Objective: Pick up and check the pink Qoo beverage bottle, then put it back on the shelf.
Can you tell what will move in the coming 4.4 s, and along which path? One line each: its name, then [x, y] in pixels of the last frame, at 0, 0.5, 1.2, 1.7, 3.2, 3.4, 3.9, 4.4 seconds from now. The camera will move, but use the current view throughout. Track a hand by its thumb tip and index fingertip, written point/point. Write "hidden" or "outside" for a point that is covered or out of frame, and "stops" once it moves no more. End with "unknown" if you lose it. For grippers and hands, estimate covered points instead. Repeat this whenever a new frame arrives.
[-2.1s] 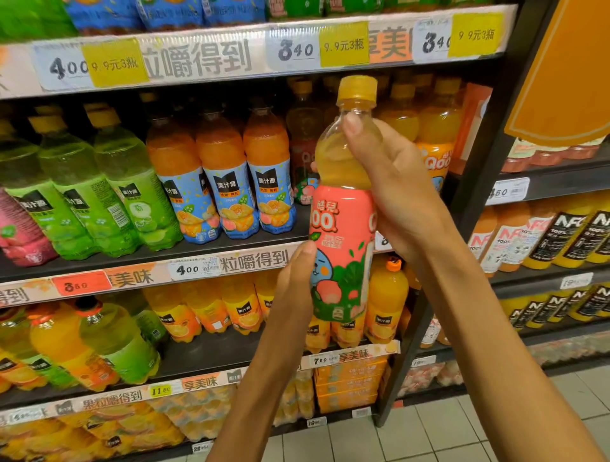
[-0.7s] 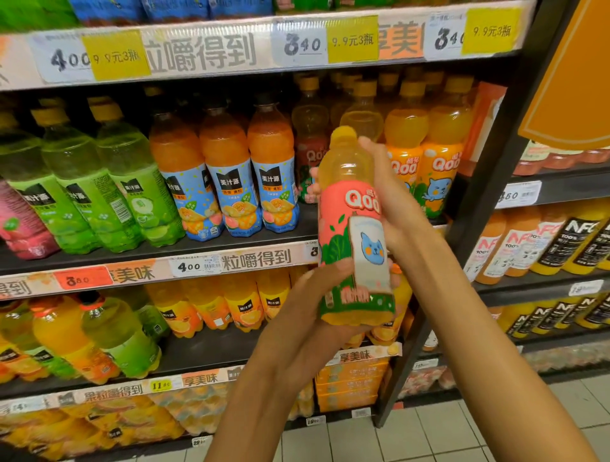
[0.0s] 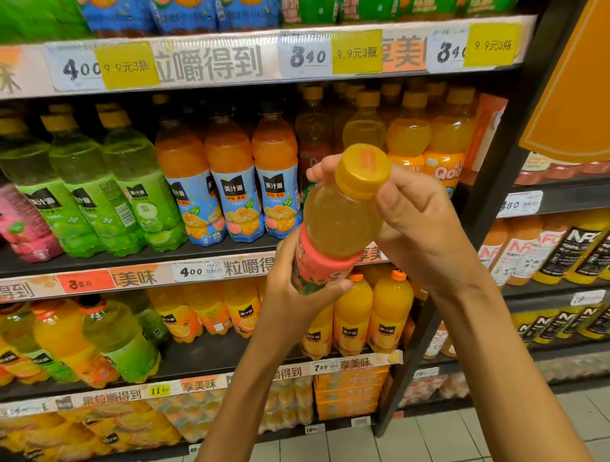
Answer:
pink Qoo bottle: [334, 233] [370, 245] [338, 222] [337, 230] [339, 204] [333, 200] [318, 182] [319, 174]
left hand: [353, 283]/[322, 222] [359, 294]/[361, 259] [307, 251]/[348, 255] [306, 245]/[367, 261] [355, 269]/[343, 235] [354, 255]/[325, 224] [332, 239]/[295, 204] [340, 227]/[294, 207]
right hand: [370, 177]/[323, 164] [395, 133]/[359, 154] [345, 162]/[329, 149] [341, 160]/[321, 161] [351, 152]/[344, 131] [323, 160]/[331, 136] [320, 166]/[334, 123] [325, 158]/[336, 128]

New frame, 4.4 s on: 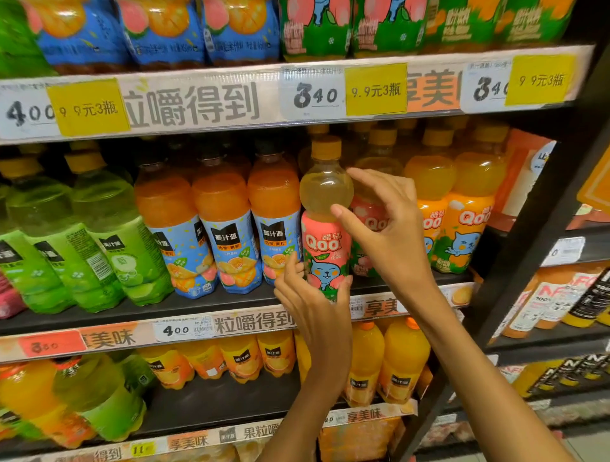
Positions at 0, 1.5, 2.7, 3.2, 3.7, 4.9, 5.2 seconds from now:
pink Qoo bottle: [375, 202] [393, 225] [450, 413] [423, 420] [439, 453] outside [448, 392]
left hand: [350, 277]/[297, 254] [355, 296]/[323, 255] [376, 350]/[440, 371] [366, 353]/[452, 380] [426, 455]/[461, 385] [421, 444]/[395, 351] [379, 365]/[388, 335]
right hand: [334, 206]/[347, 170] [364, 221]/[400, 168] [420, 185]/[384, 201] [389, 218]/[370, 239] [379, 228]/[366, 247] [511, 249]/[388, 245] [454, 191]/[386, 210]

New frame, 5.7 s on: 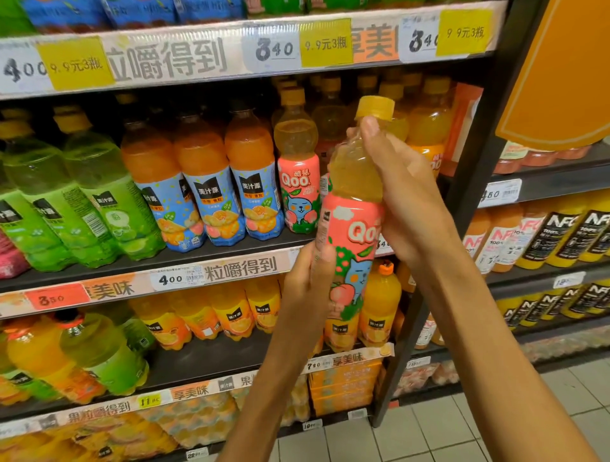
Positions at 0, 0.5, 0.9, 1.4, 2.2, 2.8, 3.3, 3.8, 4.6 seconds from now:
pink Qoo bottle: [351, 214] [349, 229] [345, 222] [331, 243] [341, 244] [344, 246] [346, 259] [349, 248] [357, 234]
left hand: [332, 235]/[353, 243] [321, 246]/[346, 259] [359, 282]/[343, 247] [351, 294]/[328, 238] [311, 255]/[367, 266] [318, 247]/[379, 261] [313, 248]/[394, 277] [340, 256]/[381, 272] [368, 289]/[337, 218]
right hand: [363, 127]/[340, 143] [344, 149]/[331, 155] [333, 178]/[328, 144] [314, 244]/[303, 194] [350, 144]/[319, 154] [351, 142]/[327, 158] [339, 171]/[325, 193] [351, 154]/[335, 173] [353, 221]/[331, 177]

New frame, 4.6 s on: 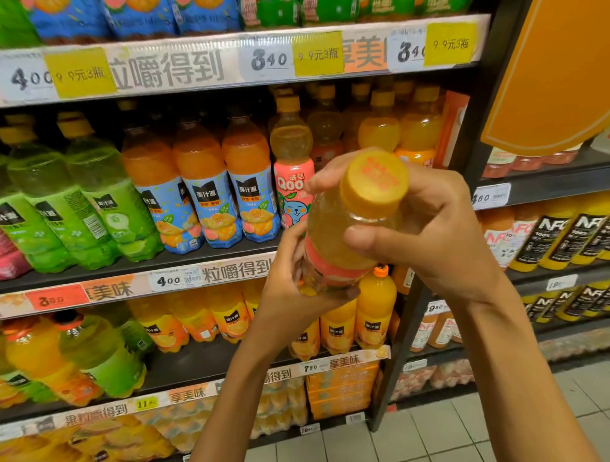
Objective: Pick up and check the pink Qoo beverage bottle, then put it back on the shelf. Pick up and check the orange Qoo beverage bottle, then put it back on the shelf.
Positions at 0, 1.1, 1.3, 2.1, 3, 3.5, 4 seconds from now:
pink Qoo bottle: [343, 233] [351, 218] [354, 215] [339, 174] [335, 162] stops
orange Qoo bottle: [378, 139] [378, 139] [378, 139] [378, 139] [378, 139] [378, 139] [373, 151]
left hand: [359, 289]/[329, 220] [324, 242]/[355, 241] [353, 265]/[355, 242] [350, 233]/[314, 199] [345, 223]/[319, 202] [343, 218]/[320, 198] [354, 230]/[340, 201]
right hand: [340, 222]/[319, 180] [333, 143]/[338, 139] [337, 144]/[341, 139] [336, 152]/[343, 120] [332, 150]/[353, 133] [354, 136]/[385, 115] [345, 165]/[391, 126]

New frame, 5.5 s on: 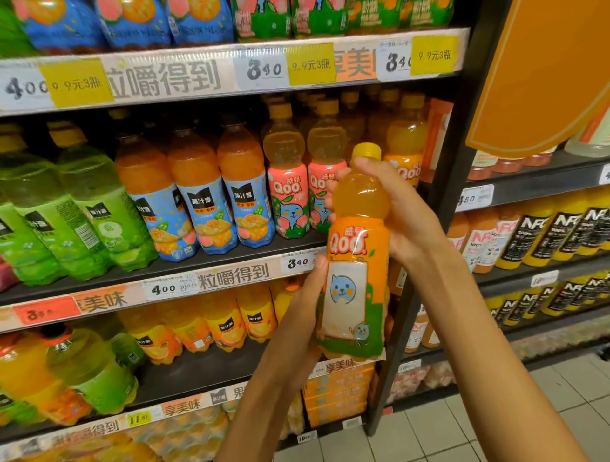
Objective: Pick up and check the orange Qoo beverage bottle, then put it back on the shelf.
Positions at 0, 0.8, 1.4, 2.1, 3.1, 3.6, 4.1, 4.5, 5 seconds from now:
orange Qoo bottle: [356, 252] [356, 270] [358, 252] [355, 250] [357, 237] [366, 237] [362, 249] [360, 253] [351, 236]
left hand: [329, 260]/[369, 267] [357, 277]/[378, 271] [342, 273]/[351, 257] [348, 261]/[366, 258] [356, 263]/[364, 256] [370, 283]/[353, 240] [343, 258]/[372, 258] [346, 249]/[381, 255] [344, 248]/[364, 252]
right hand: [351, 162]/[335, 173] [343, 191]/[314, 220] [362, 173]/[353, 170] [358, 155]/[342, 168] [345, 160]/[332, 167] [353, 202]/[325, 161] [343, 178]/[341, 169] [349, 174]/[327, 198] [347, 168]/[338, 166]

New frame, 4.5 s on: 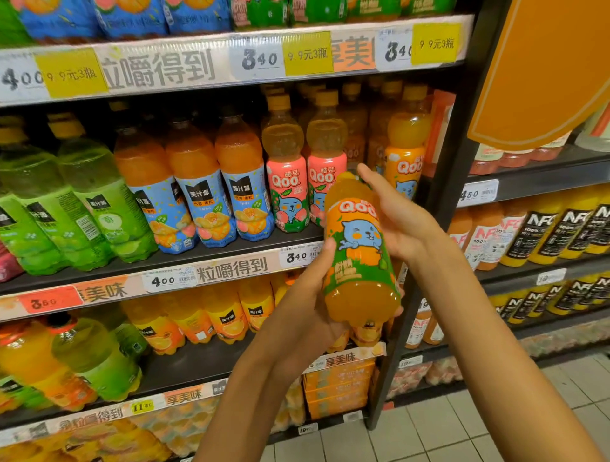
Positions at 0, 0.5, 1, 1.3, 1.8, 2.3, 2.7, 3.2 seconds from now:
orange Qoo bottle: [356, 248] [346, 230] [354, 217] [347, 208] [353, 203] [351, 209] [369, 175] [369, 167]
left hand: [340, 242]/[377, 249] [337, 242]/[360, 246] [362, 273]/[361, 250] [334, 251]/[353, 236] [345, 243]/[359, 234] [373, 259]/[348, 225] [378, 233]/[343, 194] [377, 222]/[341, 190]
right hand: [347, 167]/[324, 191] [344, 161]/[335, 159] [350, 148]/[331, 139] [364, 130]/[342, 130] [347, 132]/[342, 128] [333, 201]/[356, 145] [355, 160]/[386, 130] [359, 150]/[391, 115]

